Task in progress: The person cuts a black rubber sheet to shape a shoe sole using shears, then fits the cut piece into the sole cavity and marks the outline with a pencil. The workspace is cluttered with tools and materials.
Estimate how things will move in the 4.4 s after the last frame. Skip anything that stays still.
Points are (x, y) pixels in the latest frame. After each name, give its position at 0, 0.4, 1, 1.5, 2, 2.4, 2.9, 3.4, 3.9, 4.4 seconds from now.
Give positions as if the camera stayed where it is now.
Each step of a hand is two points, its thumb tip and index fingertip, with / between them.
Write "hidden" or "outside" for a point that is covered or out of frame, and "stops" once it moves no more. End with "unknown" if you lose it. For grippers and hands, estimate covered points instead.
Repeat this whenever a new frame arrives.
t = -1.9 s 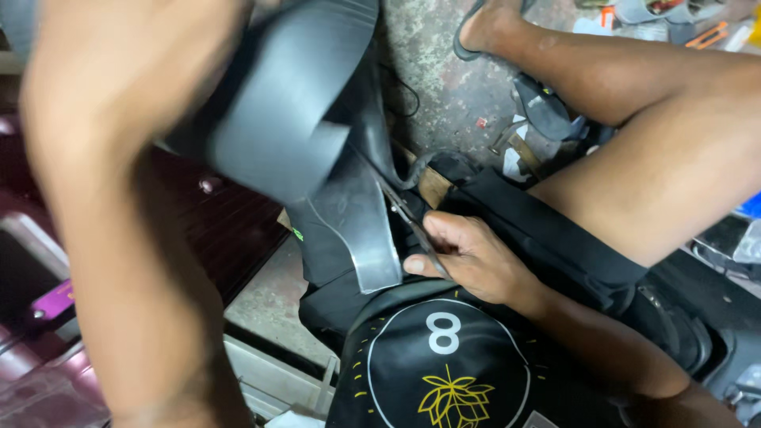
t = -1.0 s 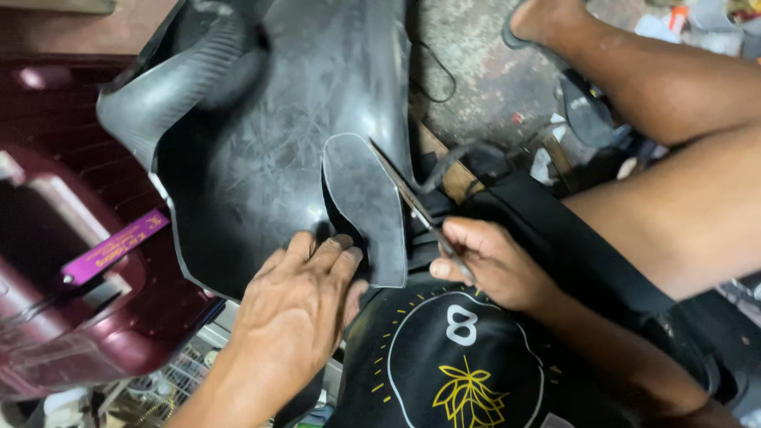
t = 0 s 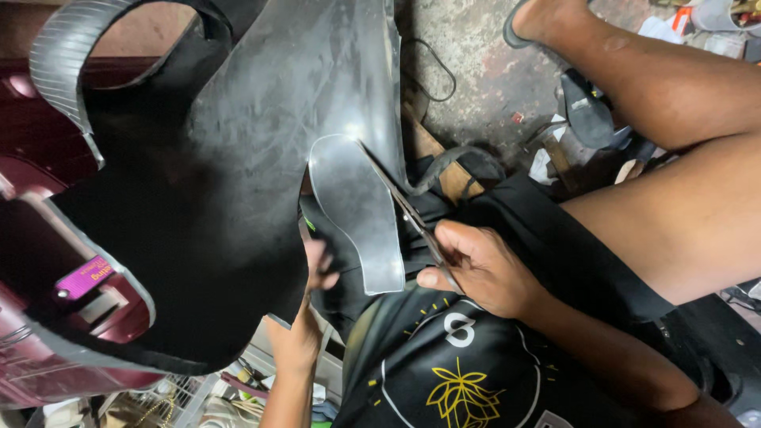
black rubber sheet: (244, 160) (252, 166) (262, 172) (268, 170) (274, 164) (271, 164) (272, 166) (274, 168) (272, 163) (273, 159)
left hand: (300, 267)/(307, 246) (368, 201)/(357, 177) (372, 205)/(350, 166) (375, 209)/(352, 169) (375, 210)/(358, 173) (356, 192)/(346, 162) (362, 192)/(354, 165) (365, 194)/(353, 170) (366, 198)/(357, 177) (364, 198)/(355, 180)
right hand: (420, 278)/(456, 267) (418, 281)/(448, 271) (416, 280)/(442, 271) (413, 277)/(428, 270) (410, 284)/(431, 282) (409, 285)/(437, 281) (406, 277)/(430, 274) (408, 269)/(421, 265) (404, 276)/(424, 279) (395, 265)/(405, 265)

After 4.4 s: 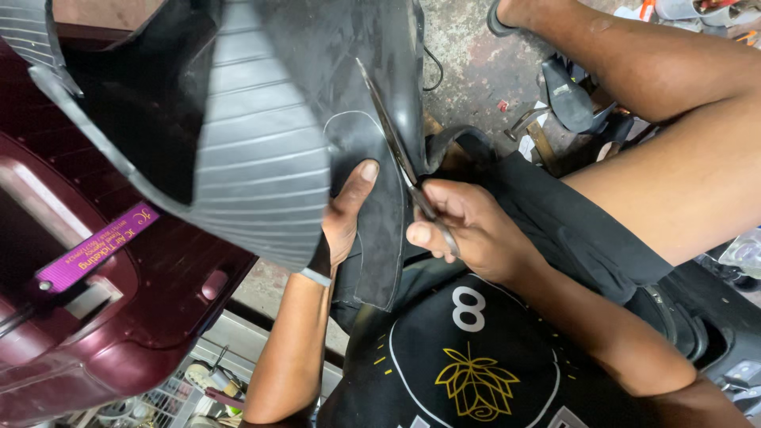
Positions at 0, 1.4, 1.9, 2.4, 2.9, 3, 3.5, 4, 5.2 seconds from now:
large metal shears: (411, 181) (412, 191) (422, 186) (400, 219) (419, 241) (428, 250) (421, 237) (418, 220) (496, 164)
black rubber sheet: (268, 125) (273, 125) (278, 89) (269, 150) (265, 148) (266, 150) (268, 150) (268, 152) (416, 100)
left hand: (369, 165)/(356, 149) (355, 173)/(349, 161) (361, 148)/(353, 130) (366, 208)/(365, 190) (357, 207)/(357, 190) (359, 208)/(359, 191) (350, 214)/(350, 196) (331, 222)/(331, 203) (393, 130)/outside
right hand: (411, 229)/(420, 230) (406, 248)/(438, 253) (419, 251)/(450, 253) (412, 281)/(431, 279) (411, 276)/(433, 276) (412, 276)/(431, 274) (410, 266)/(432, 267) (418, 250)/(430, 255) (496, 204)/(540, 199)

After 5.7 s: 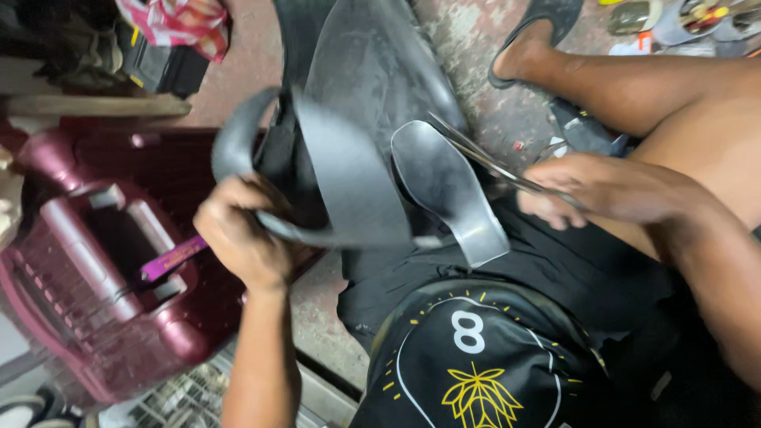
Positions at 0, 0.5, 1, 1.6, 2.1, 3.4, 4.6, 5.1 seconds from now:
large metal shears: (499, 171) (552, 223) (553, 241) (471, 198) (534, 178) (571, 70) (477, 154) (474, 135)
black rubber sheet: (363, 131) (395, 125) (381, 144) (327, 110) (338, 95) (403, 29) (386, 66) (388, 65)
left hand: (222, 213)/(271, 211) (376, 243)/(372, 248) (372, 237)/(377, 247) (444, 230)/(442, 188) (402, 138)/(429, 185) (488, 180)/(480, 175) (388, 180)/(425, 182) (427, 200)/(441, 186)
right hand: (541, 205)/(542, 217) (608, 302)/(561, 259) (598, 295)/(528, 265) (504, 255)/(450, 228) (540, 236)/(493, 210) (508, 109)/(520, 108) (477, 208)/(489, 207) (477, 181)/(482, 189)

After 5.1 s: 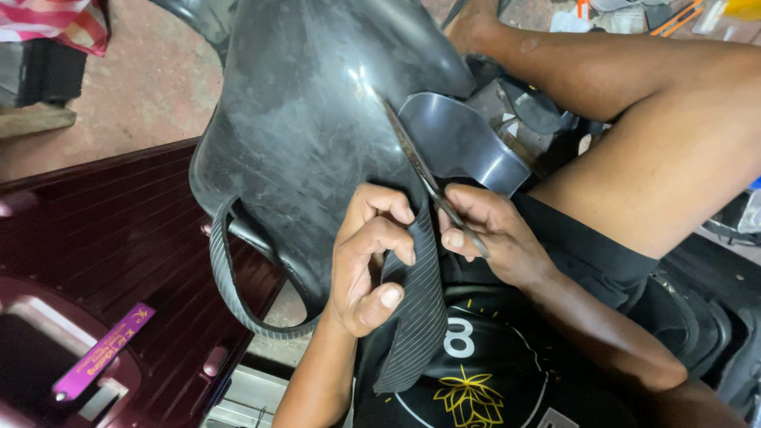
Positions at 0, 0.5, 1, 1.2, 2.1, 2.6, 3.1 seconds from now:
large metal shears: (428, 181) (422, 179) (420, 180) (424, 181) (417, 187) (414, 186) (408, 186)
black rubber sheet: (323, 131) (326, 140) (327, 144) (329, 144) (324, 153) (321, 158) (316, 169)
left hand: (399, 297)/(406, 258) (411, 290)/(408, 260) (415, 283)/(405, 253) (423, 278)/(409, 260) (426, 305)/(434, 285) (428, 303)/(420, 289) (409, 309)/(403, 301)
right hand: (440, 237)/(444, 235) (436, 234)/(448, 230) (429, 237)/(435, 238) (431, 238)/(438, 240) (435, 237)/(412, 230) (435, 233)/(400, 210) (430, 230)/(385, 196)

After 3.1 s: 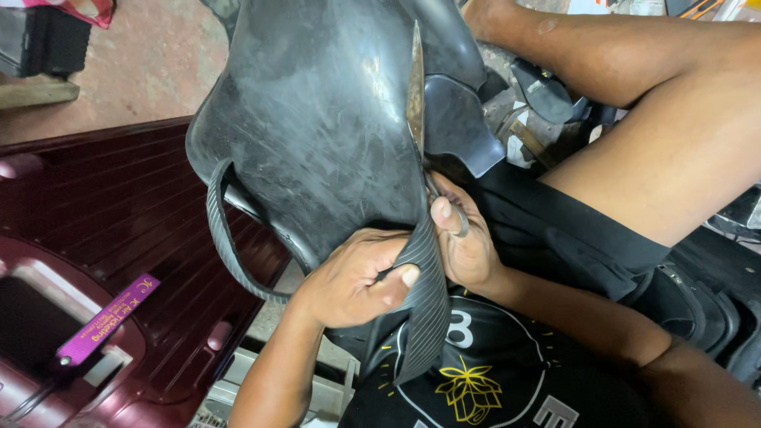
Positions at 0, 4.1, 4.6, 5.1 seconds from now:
large metal shears: (420, 155) (425, 92) (422, 86) (424, 85)
black rubber sheet: (327, 131) hidden hidden (354, 99)
right hand: (441, 198)/(396, 166) (464, 131)/(412, 122) (459, 135)/(401, 123) (463, 136)/(404, 128)

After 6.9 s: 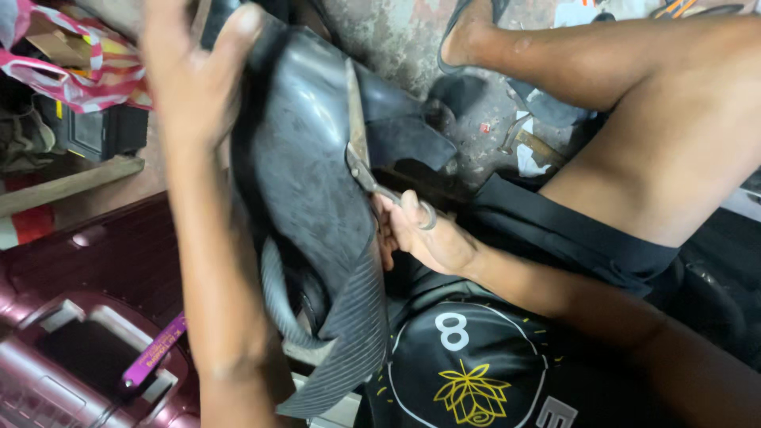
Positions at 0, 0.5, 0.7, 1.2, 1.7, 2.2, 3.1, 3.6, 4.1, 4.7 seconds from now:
large metal shears: (361, 172) (377, 238) (426, 246) (456, 215) (471, 206) (474, 203) (452, 270) (420, 264) (368, 253) (347, 243)
black rubber sheet: (315, 172) (280, 211) (280, 211) (272, 236) (254, 223) (237, 234) (224, 210) (225, 219) (203, 222) (216, 221)
left hand: (243, 24)/outside (434, 421)/(445, 366) (451, 399)/(427, 337) (378, 240)/(345, 220) (332, 201)/(289, 198) (295, 184)/(280, 170) (341, 256)/(335, 225) (336, 273)/(329, 237) (325, 278)/(325, 247) (320, 283)/(324, 259)
right hand: (414, 192)/(357, 206) (421, 217)/(401, 281) (465, 252)/(459, 291) (516, 241)/(479, 252) (531, 239)/(499, 244) (533, 246)/(496, 236) (517, 309)/(510, 307) (456, 289)/(474, 292) (388, 267)/(410, 280) (369, 265)/(387, 263)

